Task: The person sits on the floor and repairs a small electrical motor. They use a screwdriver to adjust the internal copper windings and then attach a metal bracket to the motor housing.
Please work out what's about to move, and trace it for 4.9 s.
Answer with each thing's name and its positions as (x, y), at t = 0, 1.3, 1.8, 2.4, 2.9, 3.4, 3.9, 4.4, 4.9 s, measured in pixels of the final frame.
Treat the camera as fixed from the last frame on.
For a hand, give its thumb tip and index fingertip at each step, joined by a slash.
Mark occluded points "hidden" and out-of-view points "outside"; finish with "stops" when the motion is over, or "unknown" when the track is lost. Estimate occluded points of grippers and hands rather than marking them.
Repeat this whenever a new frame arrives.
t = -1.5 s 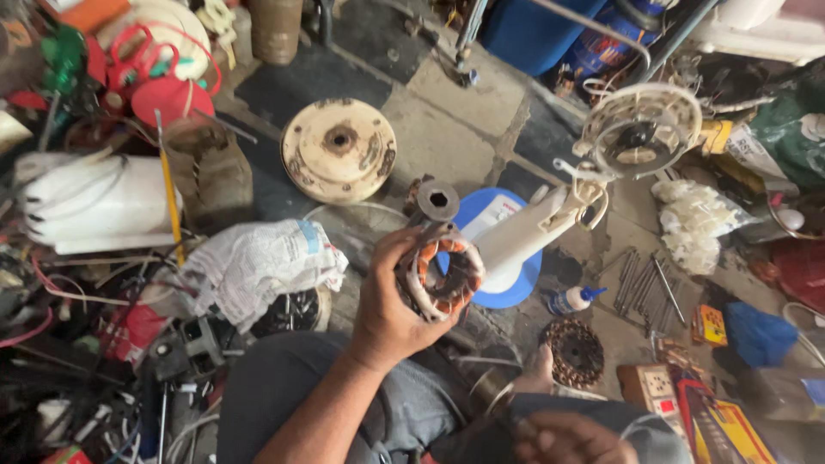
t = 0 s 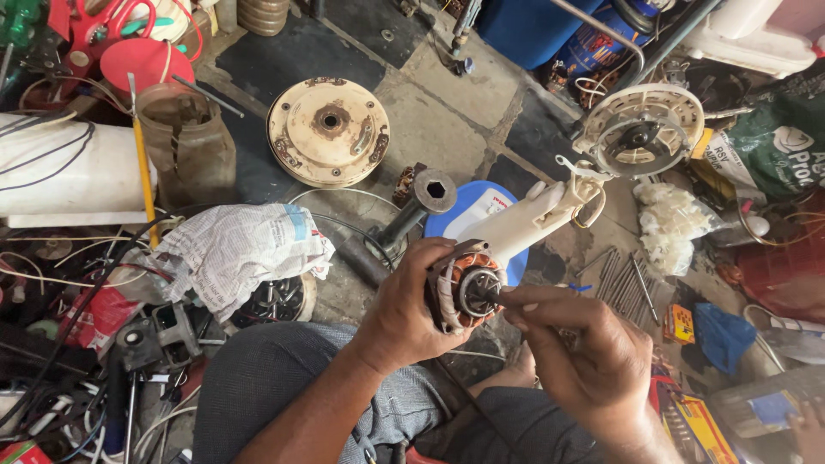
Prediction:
rotor with steel shaft: (482, 291) (476, 292) (484, 283) (478, 282) (474, 274) (469, 272) (478, 276) (472, 279) (465, 273)
right hand: (527, 319)/(542, 310) (503, 308)/(520, 297) (516, 294)/(522, 281) (512, 294)/(510, 271) (508, 284)/(514, 266) (495, 274)/(495, 260) (525, 271)/(533, 235) (531, 261)/(525, 257) (507, 272)/(499, 254)

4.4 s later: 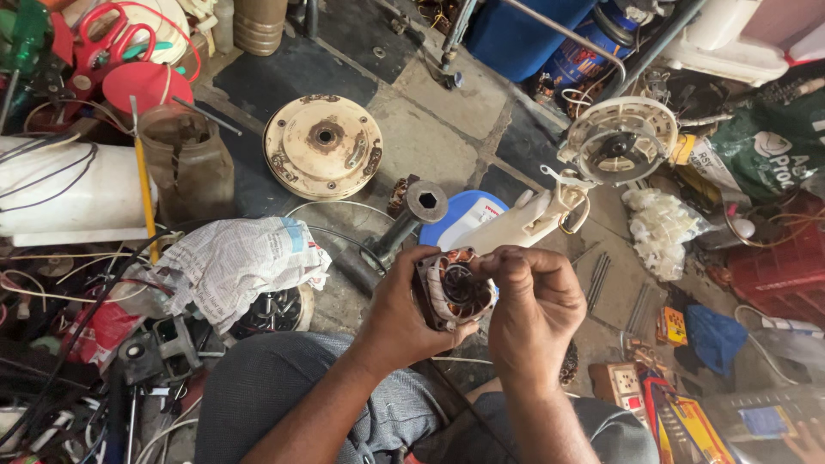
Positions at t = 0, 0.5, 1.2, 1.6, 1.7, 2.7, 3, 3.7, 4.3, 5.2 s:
copper-wound motor stator: (454, 289) (444, 281) (438, 279) (443, 281) (440, 282) (447, 279) stops
rotor with steel shaft: (462, 281) (454, 276) (449, 274) (464, 274) (461, 275) (474, 279) (474, 281) (478, 284) (473, 282) (472, 279)
left hand: (475, 327)/(437, 248) (466, 319)/(427, 243) (470, 306)/(426, 240) (475, 312)/(433, 245) (473, 309)/(432, 245) (461, 301)/(435, 240) (459, 310)/(435, 241) (465, 318)/(444, 246) stops
right hand: (518, 263)/(512, 260) (496, 275)/(488, 258) (526, 259)/(483, 258) (556, 259)/(514, 262) (559, 263)/(519, 261) (529, 277)/(522, 269) (529, 290)/(521, 278) (511, 291)/(509, 282) (510, 285)/(512, 280) (496, 280)/(507, 273)

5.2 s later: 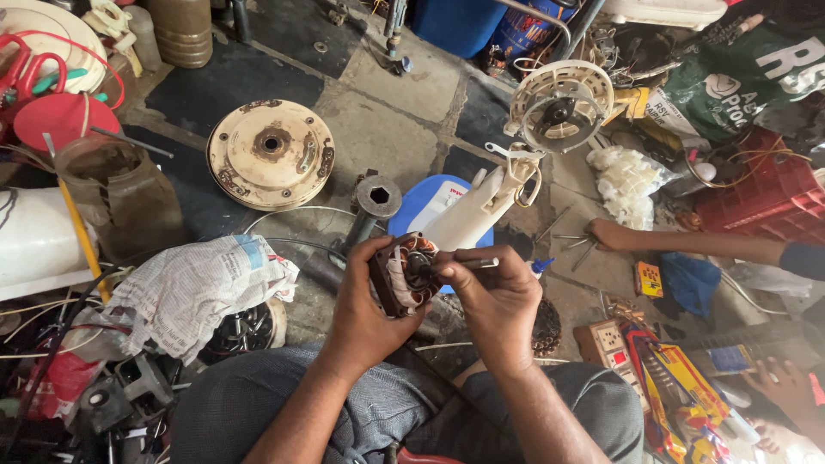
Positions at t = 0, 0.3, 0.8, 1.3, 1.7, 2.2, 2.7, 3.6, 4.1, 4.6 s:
right hand: (449, 267)/(460, 257) (447, 272)/(449, 252) (443, 265)/(452, 260) (448, 268)/(453, 256) (448, 267)/(449, 249) (444, 267)/(453, 255) (444, 269)/(453, 254) (437, 268)/(448, 257) (435, 266)/(442, 256) (444, 264)/(449, 254)

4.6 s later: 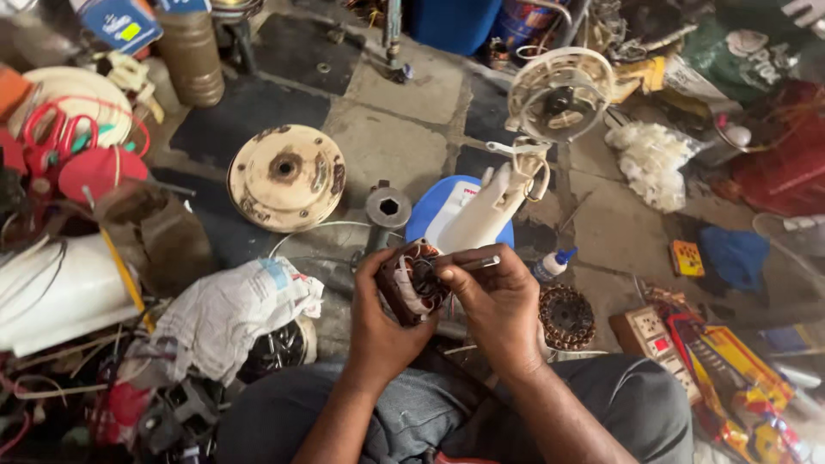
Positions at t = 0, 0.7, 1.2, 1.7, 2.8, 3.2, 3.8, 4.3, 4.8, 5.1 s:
copper-wound motor stator: (414, 282) (411, 287) (409, 288) (369, 281) (383, 287) (387, 287) (399, 293) stops
rotor with steel shaft: (432, 275) (427, 280) (424, 278) (367, 269) (397, 273) (401, 275) (413, 282) stops
yellow-handled screwdriver: hidden hidden hidden hidden hidden (491, 303) (443, 285) (461, 282) (456, 280) (456, 276)
left hand: (440, 310)/(390, 254) (439, 313)/(388, 254) (442, 317)/(387, 254) (395, 301)/(346, 254) (414, 313)/(357, 256) (417, 319)/(361, 256) (429, 325)/(375, 257) (427, 328)/(378, 258) stops
right hand: (452, 268)/(455, 258) (457, 274)/(457, 261) (449, 269)/(447, 249) (498, 349)/(497, 334) outside (508, 298)/(479, 294) (458, 292)/(442, 270) (456, 281)/(452, 266) (451, 277)/(444, 265) (448, 277)/(439, 262)

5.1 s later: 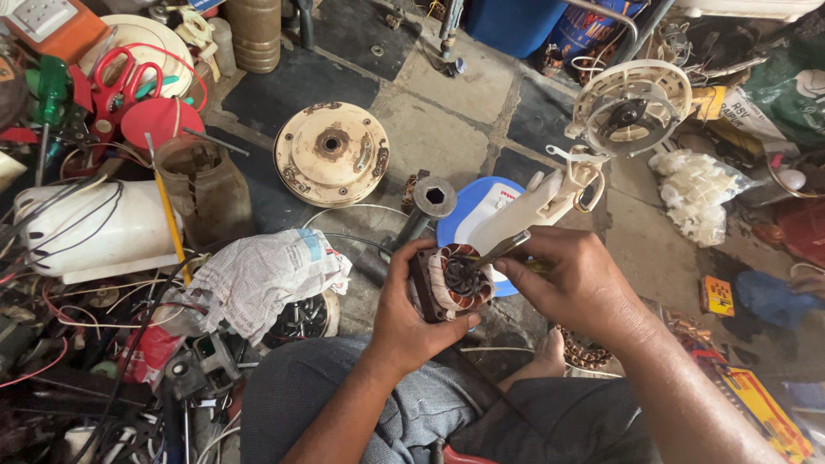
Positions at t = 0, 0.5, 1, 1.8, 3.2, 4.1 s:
yellow-handled screwdriver: (534, 266) (568, 285) (464, 456) (473, 443) stops
right hand: (504, 269)/(496, 253) (582, 290)/(561, 285) (467, 417)/(462, 405) (515, 260)/(515, 244) (498, 249)/(493, 230) (486, 246)/(501, 234)

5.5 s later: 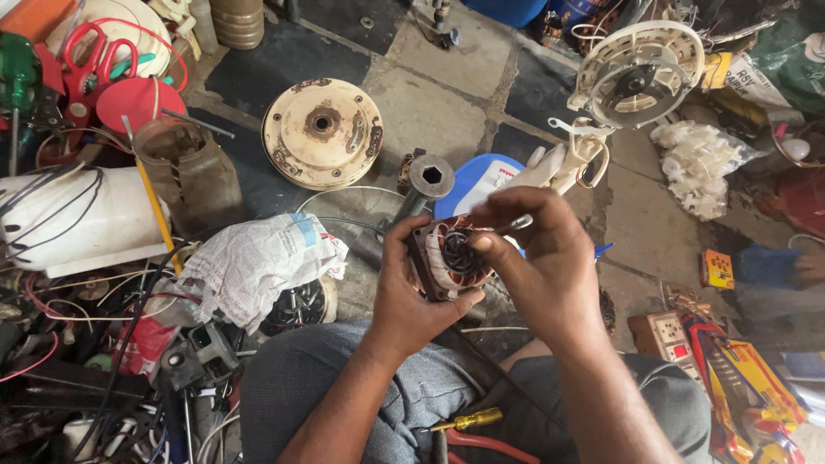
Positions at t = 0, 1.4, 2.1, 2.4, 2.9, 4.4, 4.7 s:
copper-wound motor stator: (449, 258) (454, 259) (527, 299) (548, 323) (581, 330) (565, 327) (555, 326)
rotor with steel shaft: (464, 250) (479, 253) (524, 300) (548, 319) (578, 329) stops
left hand: (478, 294)/(425, 217) (479, 288)/(429, 222) (474, 323)/(440, 258) (416, 270)/(394, 243) (431, 298)/(429, 281) (553, 331)/(525, 320) (528, 328)/(522, 327)
right hand: (481, 238)/(495, 211) (512, 249)/(528, 232) (562, 276)/(531, 267) (574, 294)/(547, 294) (591, 295)/(566, 297) (614, 303)/(576, 293) (618, 302)/(565, 290)

